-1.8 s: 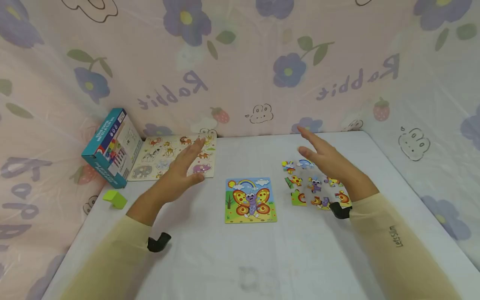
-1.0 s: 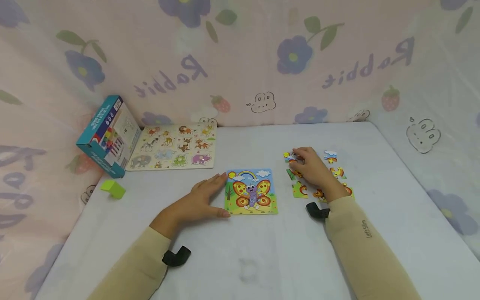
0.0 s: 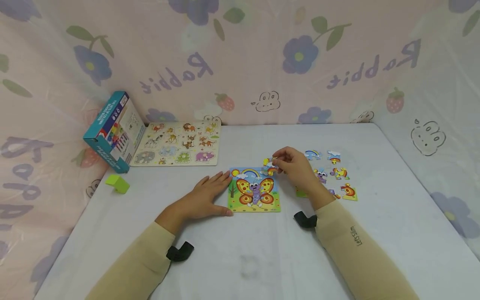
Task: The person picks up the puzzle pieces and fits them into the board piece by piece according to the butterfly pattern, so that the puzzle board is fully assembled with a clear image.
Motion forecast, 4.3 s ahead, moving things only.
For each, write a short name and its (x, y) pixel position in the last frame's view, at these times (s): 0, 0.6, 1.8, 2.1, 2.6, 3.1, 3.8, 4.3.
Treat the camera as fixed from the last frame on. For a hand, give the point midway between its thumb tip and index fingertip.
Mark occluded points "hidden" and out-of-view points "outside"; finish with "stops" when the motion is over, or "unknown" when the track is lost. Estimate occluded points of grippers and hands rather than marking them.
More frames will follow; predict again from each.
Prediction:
sun corner puzzle piece: (269, 164) (246, 178) (236, 174) stops
rainbow puzzle piece: (312, 155) (312, 155) (312, 155) (312, 155) (312, 155) (312, 155) (308, 153) (290, 155)
right hand: (276, 159) (255, 179) (239, 182) (257, 161) (311, 130) (326, 139) (316, 152) (300, 153)

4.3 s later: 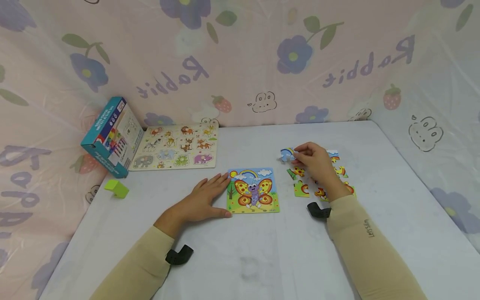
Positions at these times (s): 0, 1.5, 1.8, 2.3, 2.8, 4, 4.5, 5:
rainbow puzzle piece: (287, 155) (249, 176) (246, 174) (248, 172) stops
right hand: (298, 152) (257, 174) (248, 186) (245, 189) (261, 158) (358, 126) (339, 150) (341, 151)

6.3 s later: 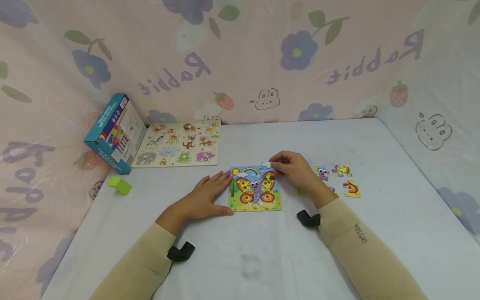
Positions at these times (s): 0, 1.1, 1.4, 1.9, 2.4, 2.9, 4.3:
right hand: (274, 164) (267, 170) (261, 180) (262, 183) (261, 173) (294, 155) (302, 171)

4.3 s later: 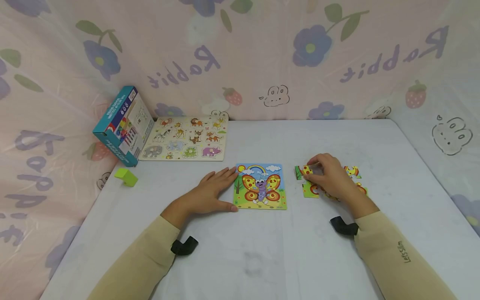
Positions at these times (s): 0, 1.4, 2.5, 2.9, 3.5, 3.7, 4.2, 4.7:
tree and wing puzzle piece: (304, 172) (255, 186) (244, 183) (241, 183) (241, 183) (240, 183) (244, 183) (244, 183)
right hand: (309, 171) (267, 187) (253, 189) (247, 196) (246, 198) (245, 198) (249, 187) (283, 156)

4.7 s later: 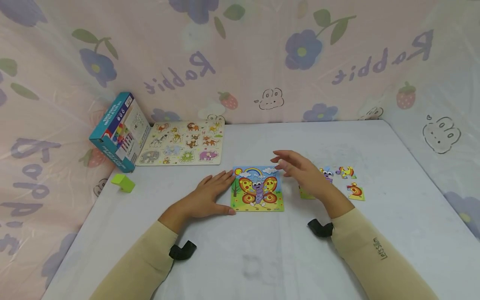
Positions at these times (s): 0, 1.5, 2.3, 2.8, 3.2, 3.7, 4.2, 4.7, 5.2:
butterfly face puzzle piece: (328, 174) (327, 174) (323, 167) (313, 163) (298, 164) (276, 177) (260, 186) (257, 185) (256, 185)
right hand: (279, 158) (327, 167) (320, 171) (313, 156) (301, 159) (280, 171) (265, 182) (262, 182) (260, 193)

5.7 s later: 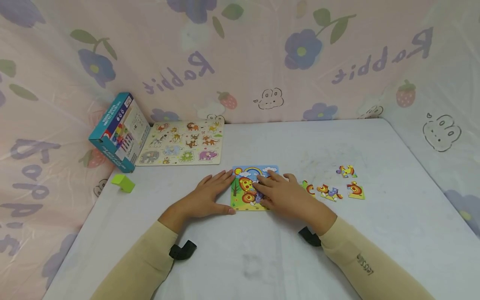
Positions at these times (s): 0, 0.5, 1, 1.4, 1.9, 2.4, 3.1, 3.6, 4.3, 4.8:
yellow wing puzzle piece: (346, 171) (346, 171) (346, 171) (346, 171) (346, 171) (346, 171) (346, 171) (346, 172) (331, 167) (301, 175)
right hand: (259, 195) (258, 195) (255, 196) (255, 195) (267, 181) (328, 157) (360, 159) (347, 172) (339, 162) (310, 172)

